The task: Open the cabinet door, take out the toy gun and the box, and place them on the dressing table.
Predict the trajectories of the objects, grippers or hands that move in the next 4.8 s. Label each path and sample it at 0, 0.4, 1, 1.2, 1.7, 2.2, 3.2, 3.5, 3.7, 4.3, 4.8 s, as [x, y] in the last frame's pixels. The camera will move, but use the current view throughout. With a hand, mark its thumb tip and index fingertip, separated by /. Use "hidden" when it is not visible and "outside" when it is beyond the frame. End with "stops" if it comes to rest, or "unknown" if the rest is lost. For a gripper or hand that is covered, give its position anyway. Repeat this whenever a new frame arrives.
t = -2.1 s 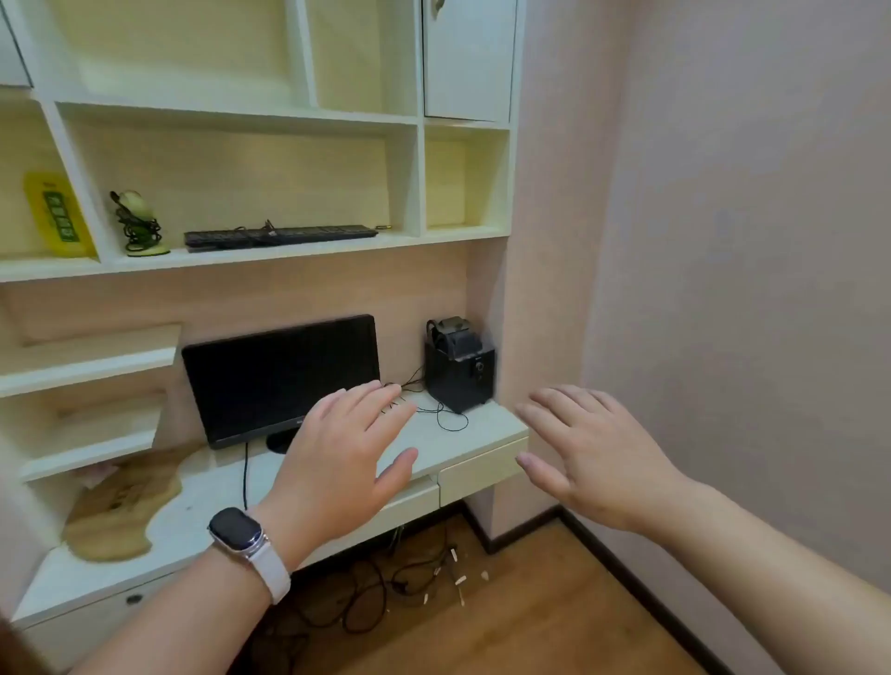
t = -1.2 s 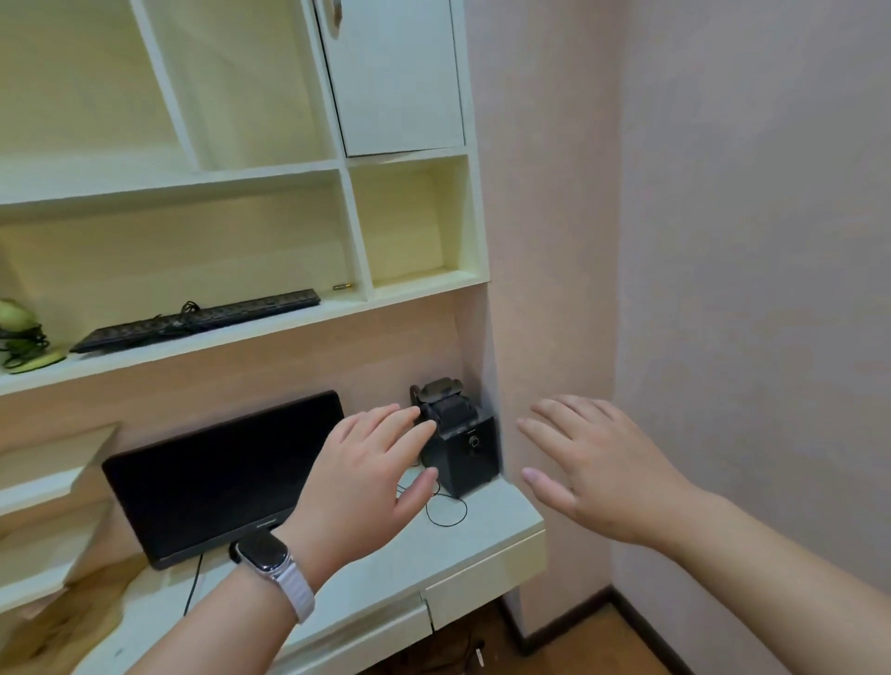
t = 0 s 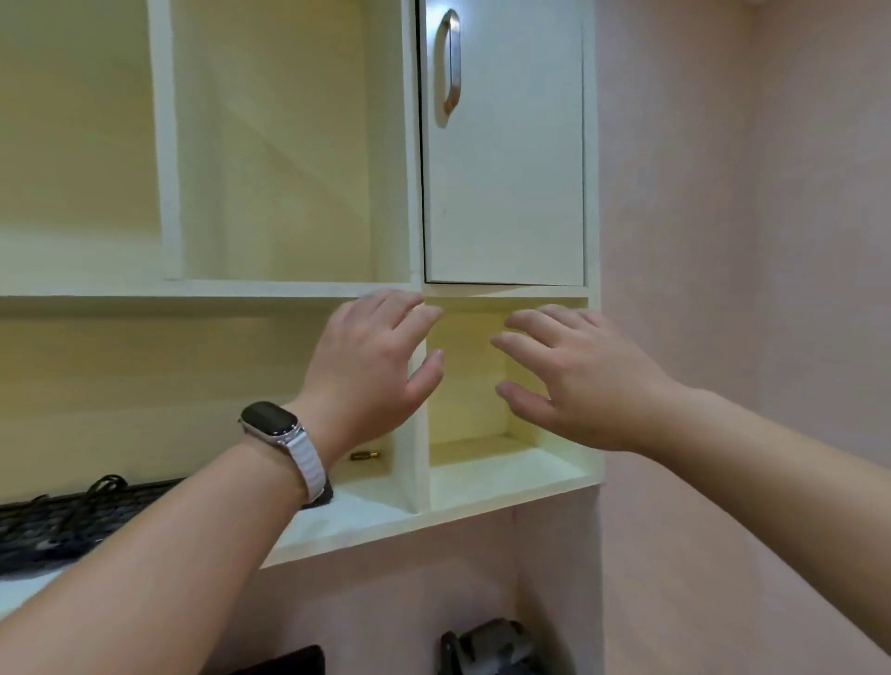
white cabinet door: [503, 139] [503, 139] [521, 134] [519, 131] [527, 103] [589, 92] [685, 118] stops
white and purple toy gun: hidden hidden hidden hidden hidden [500, 229] [500, 229] [500, 229] [488, 225] [478, 229] [494, 191]
left hand: [431, 352]/[425, 316] [420, 286]/[409, 249] [415, 289]/[404, 242] [415, 289]/[406, 243] [415, 293]/[412, 258] [476, 323]/[487, 284] [483, 333]/[487, 300] [496, 265]/[497, 242] [485, 247]/[477, 227] [452, 256]/[434, 245] [465, 248]/[470, 227]
right hand: [503, 386]/[507, 347] [466, 280]/[457, 247] [435, 281]/[431, 228] [439, 277]/[440, 226] [467, 271]/[465, 225] [558, 244]/[578, 211] [595, 285]/[604, 267] [518, 248]/[514, 212] [489, 226]/[485, 189] [477, 233]/[482, 211] [498, 199]/[502, 158]

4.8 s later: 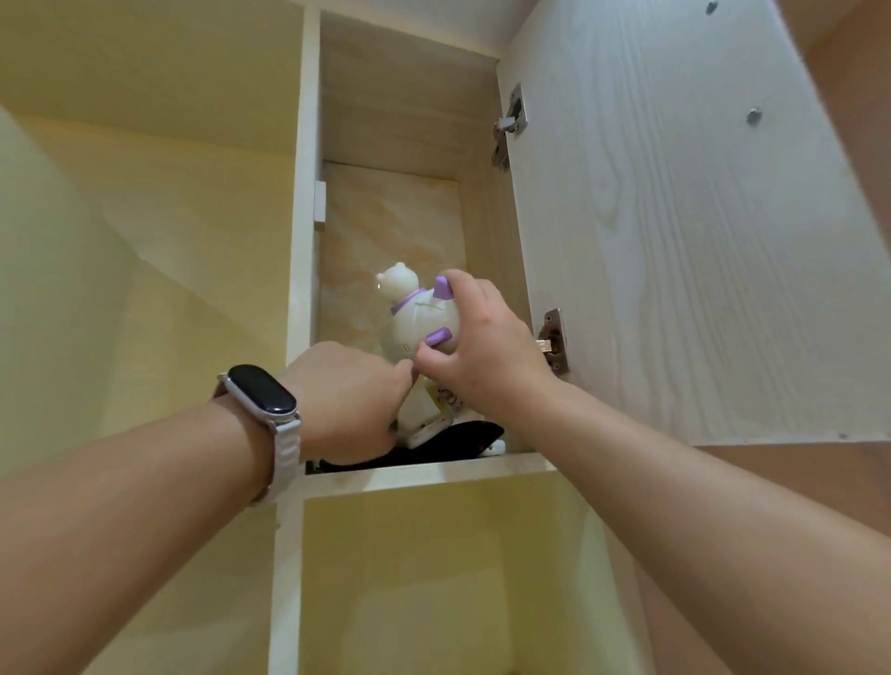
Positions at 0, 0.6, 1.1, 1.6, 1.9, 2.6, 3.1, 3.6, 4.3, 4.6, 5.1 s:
white and purple toy gun: [426, 327] [505, 325] [544, 390] hidden hidden hidden hidden hidden hidden hidden hidden
light blue box: hidden [401, 396] [296, 501] outside hidden hidden hidden hidden hidden hidden hidden
left hand: [394, 408]/[404, 375] [380, 427]/[347, 412] [296, 547]/[234, 520] outside unknown
right hand: [433, 337]/[435, 286] [505, 354]/[544, 290] [561, 434]/[609, 332] unknown

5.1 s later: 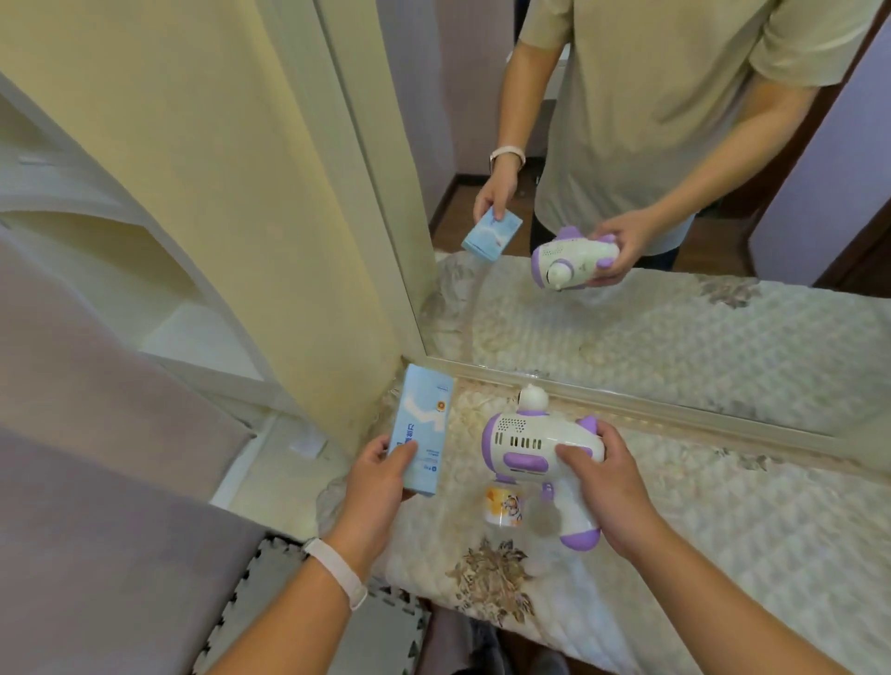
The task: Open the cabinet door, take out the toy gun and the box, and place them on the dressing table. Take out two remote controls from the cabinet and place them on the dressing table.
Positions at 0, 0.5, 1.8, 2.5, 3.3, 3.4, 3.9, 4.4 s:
white and purple toy gun: [539, 450] [512, 408] [499, 409] [499, 409] hidden hidden hidden hidden
left hand: [413, 444]/[415, 441] [420, 425]/[422, 424] [426, 459]/[411, 435] [371, 654]/[344, 610] unknown
right hand: [560, 446]/[570, 427] [533, 407]/[536, 395] [533, 416]/[537, 395] [456, 579]/[440, 537] unknown

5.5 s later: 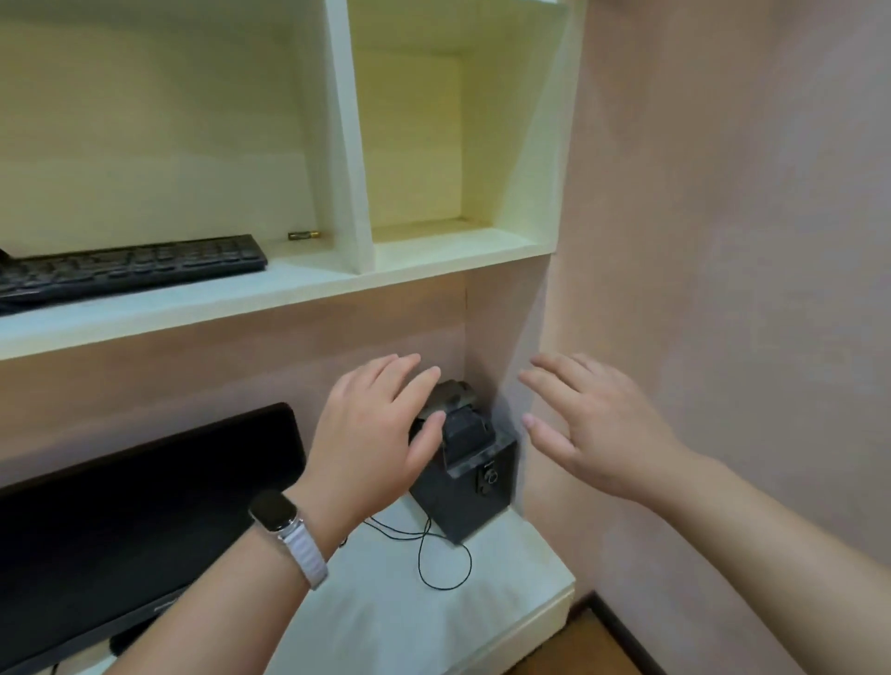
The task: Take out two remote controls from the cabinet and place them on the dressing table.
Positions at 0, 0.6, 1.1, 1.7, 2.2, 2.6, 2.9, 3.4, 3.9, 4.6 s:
red and white remote control: hidden outside outside outside outside outside outside outside [481, 131] [528, 324]
black remote control: hidden outside outside outside outside outside outside [537, 19] [555, 111] [640, 321]
left hand: [432, 413]/[425, 375] [445, 234]/[436, 201] outside outside outside outside outside [444, 37]/[440, 25] [474, 157]/[475, 145] [523, 343]/[518, 331]
right hand: [528, 416]/[529, 379] [514, 211]/[507, 188] outside outside outside outside [535, 6]/outside [545, 77]/[546, 67] [559, 159]/[562, 154] [616, 365]/[620, 351]

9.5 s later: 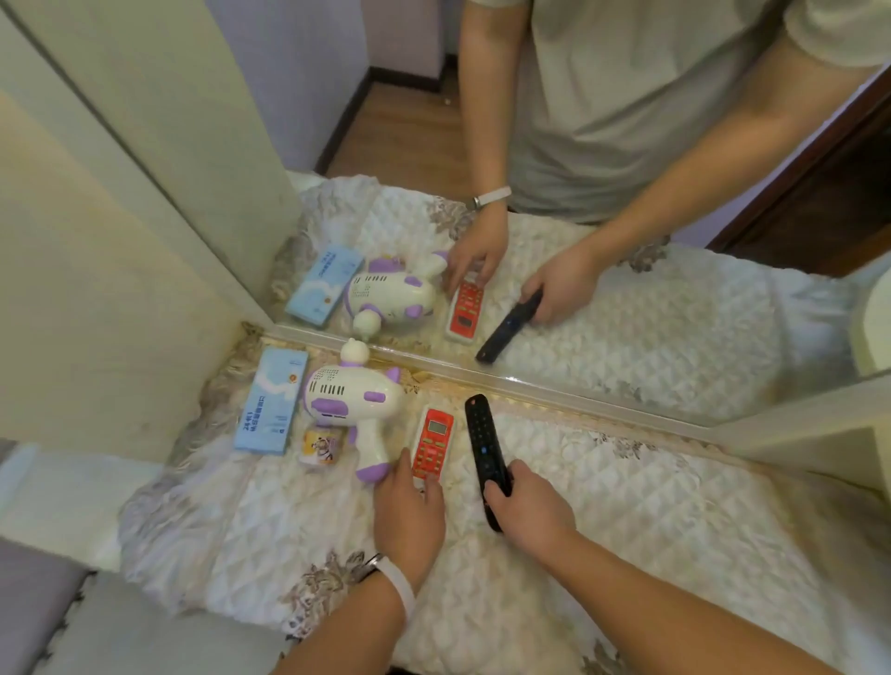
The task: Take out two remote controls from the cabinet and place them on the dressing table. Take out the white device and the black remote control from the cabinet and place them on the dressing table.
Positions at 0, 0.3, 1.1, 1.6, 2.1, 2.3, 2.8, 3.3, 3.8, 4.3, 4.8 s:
black remote control: [489, 458] [508, 464] [500, 618] hidden hidden hidden hidden hidden hidden hidden hidden
left hand: [430, 472]/[416, 456] [450, 500]/[443, 470] outside unknown
right hand: [489, 478]/[500, 483] [510, 478]/[517, 471] outside unknown

